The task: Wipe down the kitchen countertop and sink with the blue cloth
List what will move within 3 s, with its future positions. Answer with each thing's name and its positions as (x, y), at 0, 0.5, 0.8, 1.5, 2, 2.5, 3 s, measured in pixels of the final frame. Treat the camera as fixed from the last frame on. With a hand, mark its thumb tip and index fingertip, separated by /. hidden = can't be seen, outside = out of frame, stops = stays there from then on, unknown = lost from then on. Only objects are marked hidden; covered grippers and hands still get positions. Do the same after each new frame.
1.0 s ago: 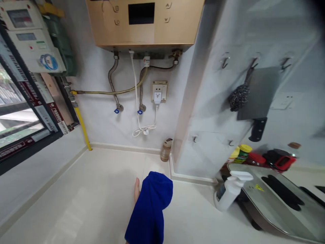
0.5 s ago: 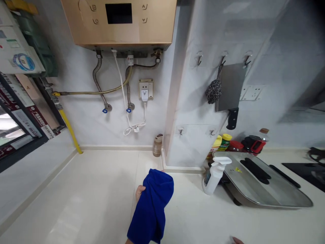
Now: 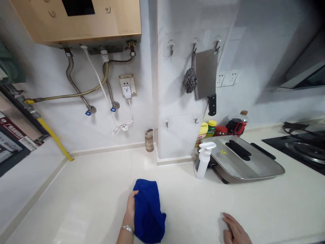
blue cloth: (149, 210) (149, 185) (144, 169) (161, 197) (157, 178) (160, 212) (157, 204)
left hand: (141, 191)/(145, 193) (137, 171)/(143, 170) (146, 168)/(148, 163) (154, 222)/(157, 214) (144, 170)/(143, 167) (141, 236)/(144, 237) (132, 189)/(132, 182)
right hand: (227, 231)/(223, 220) (226, 229)/(222, 219) (226, 230)/(222, 219) (202, 226)/(195, 211) (180, 173)/(175, 170) (187, 229)/(181, 227) (174, 187)/(172, 179)

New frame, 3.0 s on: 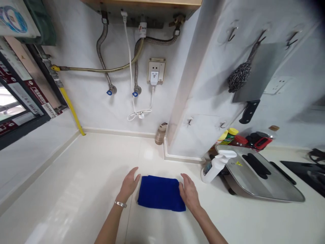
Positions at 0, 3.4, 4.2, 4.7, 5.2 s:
blue cloth: (161, 193) (180, 178) (150, 211) outside outside
left hand: (139, 174)/(139, 168) outside/(90, 240) outside unknown
right hand: (181, 182)/(179, 174) (169, 175)/(169, 166) (145, 221)/(142, 203) outside outside

